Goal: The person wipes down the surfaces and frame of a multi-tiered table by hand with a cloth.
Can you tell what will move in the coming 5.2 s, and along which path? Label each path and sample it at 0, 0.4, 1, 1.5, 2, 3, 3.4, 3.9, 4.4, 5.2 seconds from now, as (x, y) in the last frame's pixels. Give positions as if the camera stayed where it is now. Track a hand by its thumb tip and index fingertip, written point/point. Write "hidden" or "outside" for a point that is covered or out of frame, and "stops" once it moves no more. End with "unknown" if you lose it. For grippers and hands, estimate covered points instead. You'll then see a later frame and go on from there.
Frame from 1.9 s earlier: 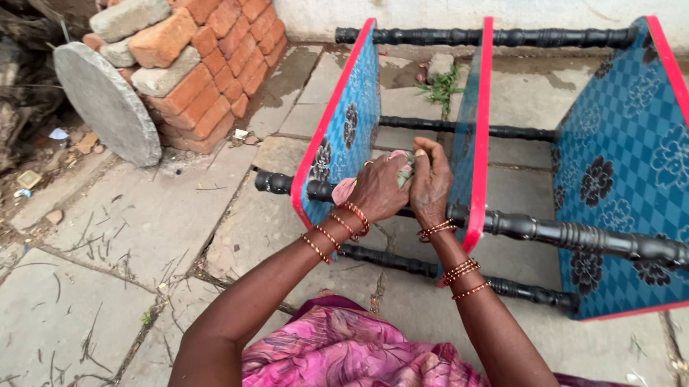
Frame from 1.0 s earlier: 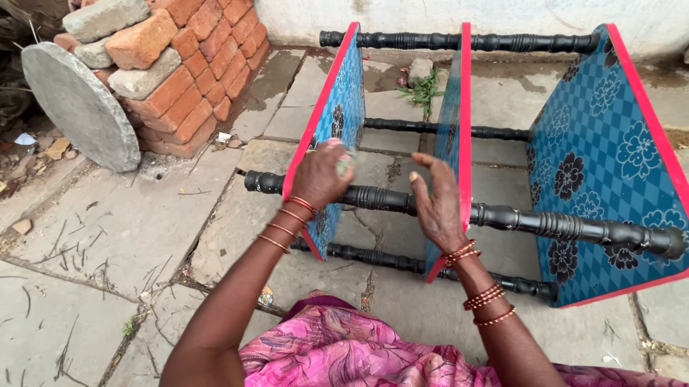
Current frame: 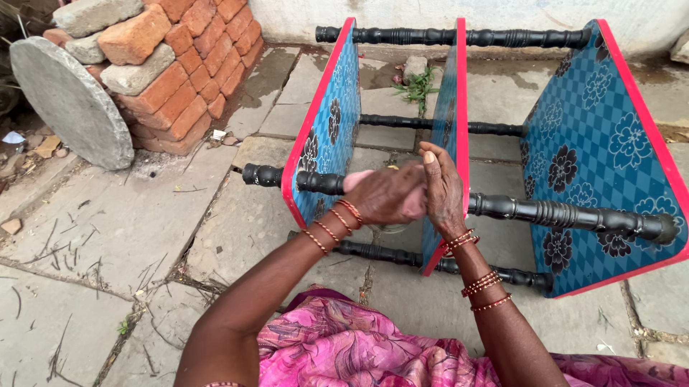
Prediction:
pink and green cloth: (401, 196) (383, 194) (390, 194) (356, 186) (424, 187) (392, 189) (445, 194) (452, 221) (401, 197) (414, 223)
left hand: (418, 218)/(426, 171) (389, 213)/(398, 181) (402, 216)/(410, 185) (376, 190)/(369, 155) (447, 183)/(443, 184) (404, 187)/(399, 154) (456, 193)/(450, 157) (473, 234)/(448, 205) (366, 185)/(382, 179) (367, 211)/(378, 208)
right hand: (432, 153)/(425, 145) (431, 163)/(426, 149) (428, 161)/(422, 149) (445, 156)/(445, 141) (470, 166)/(472, 139) (462, 166)/(458, 148) (490, 145)/(468, 136) (489, 146)/(473, 140) (482, 145)/(469, 141) (475, 147)/(465, 143)

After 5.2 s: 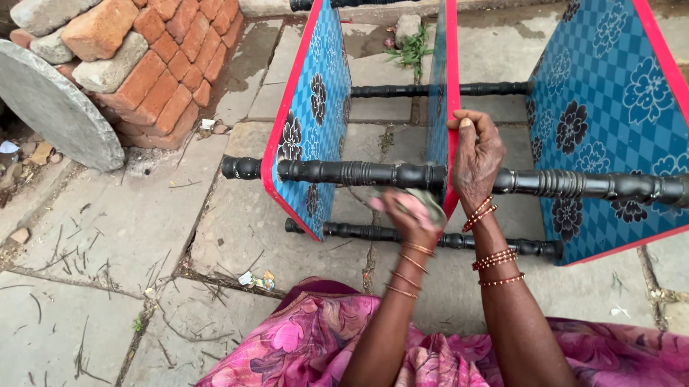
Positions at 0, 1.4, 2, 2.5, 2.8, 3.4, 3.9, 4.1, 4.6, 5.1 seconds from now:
pink and green cloth: (413, 204) (322, 175) (408, 188) (432, 198) (446, 177) (357, 158) (383, 172) (313, 171) (433, 179) (368, 167)
left hand: (363, 195)/(374, 191) (296, 170)/(309, 155) (388, 166)/(409, 158) (410, 194)/(420, 183) (440, 182)/(418, 145) (379, 144)/(378, 136) (406, 159)/(412, 147) (347, 147)/(351, 136) (443, 176)/(442, 145) (397, 143)/(399, 130)

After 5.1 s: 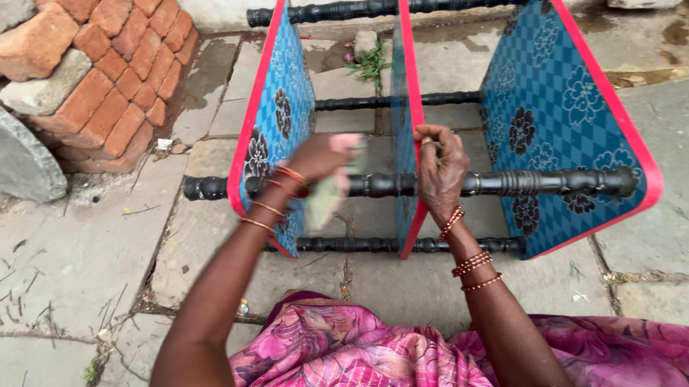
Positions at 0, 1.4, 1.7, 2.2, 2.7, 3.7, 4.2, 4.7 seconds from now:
pink and green cloth: (334, 181) (314, 185) (373, 184) (331, 231) (373, 199) (304, 210) (390, 214) (393, 220)
left hand: (360, 156)/(361, 143) (321, 155)/(316, 145) (407, 200)/(410, 177) (332, 200)/(333, 186) (339, 185)/(353, 171) (274, 212)/(290, 199) (376, 206)/(374, 201) (390, 213)/(391, 213)

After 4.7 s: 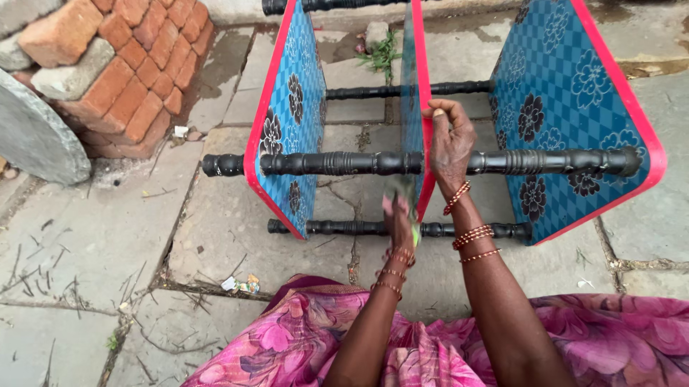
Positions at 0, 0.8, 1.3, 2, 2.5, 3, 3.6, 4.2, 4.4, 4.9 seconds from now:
pink and green cloth: (401, 204) (408, 184) (406, 224) (465, 185) (475, 165) (447, 154) (433, 181) (433, 205) (420, 218) (421, 194)
left hand: (398, 197)/(400, 197) (408, 177)/(407, 177) (398, 211)/(394, 206) (475, 199)/(461, 176) (480, 179)/(444, 107) (420, 103)/(426, 94) (414, 93)/(412, 89) (446, 117)/(408, 84) (439, 114)/(408, 79) (436, 108)/(409, 73)
right hand: (440, 111)/(431, 107) (405, 139)/(400, 125) (435, 184)/(415, 172) (471, 143)/(455, 126) (480, 126)/(461, 109) (445, 172)/(438, 137) (454, 200)/(422, 183) (443, 198)/(434, 196) (432, 210)/(423, 202) (426, 184)/(422, 171)

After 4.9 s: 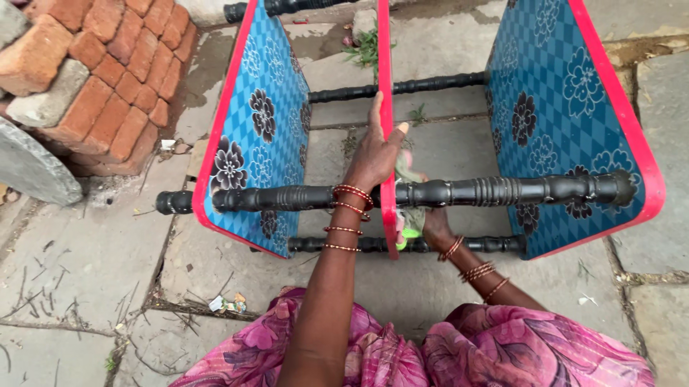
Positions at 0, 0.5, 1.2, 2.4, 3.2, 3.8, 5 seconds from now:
pink and green cloth: (407, 210) (413, 207) (408, 230) (415, 244) (479, 191) (628, 159) (578, 56)
left hand: (405, 128)/(376, 90) (404, 127)/(377, 90) (403, 122)/(379, 90) (412, 143)/(396, 112) (422, 143)/(399, 114) (543, 191)/(503, 176) (548, 209)/(514, 174)
right hand: (410, 200)/(407, 185) (413, 203)/(410, 191) (405, 224)/(407, 209) (421, 239)/(421, 201) (470, 225)/(475, 185) (597, 205)/(625, 158) (561, 85)/(591, 37)

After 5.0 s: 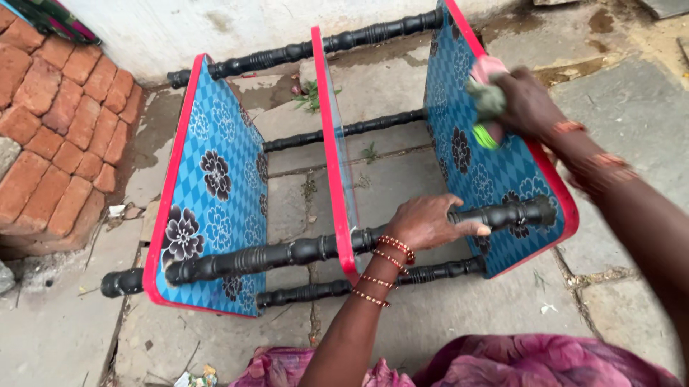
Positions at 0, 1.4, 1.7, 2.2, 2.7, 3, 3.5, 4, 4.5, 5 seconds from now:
pink and green cloth: (488, 99) (491, 186) (496, 160) (511, 186) (503, 211) (498, 212) (495, 214) (459, 225) (457, 217) (337, 194)
left hand: (485, 235)/(455, 205) (465, 196)/(444, 188) (462, 188)/(444, 186) (459, 174)/(444, 186) (456, 171)/(442, 179) (455, 173)/(440, 184) (454, 175)/(437, 186) (451, 172)/(437, 178) (363, 183)/(356, 166) (328, 198)/(325, 196)
right hand: (479, 123)/(494, 83) (504, 180)/(489, 174) (497, 170)/(481, 150) (501, 211)/(492, 176) (491, 246)/(476, 208) (495, 250)/(476, 210) (506, 242)/(490, 190) (472, 250)/(444, 205) (469, 243)/(434, 200) (337, 213)/(330, 178)

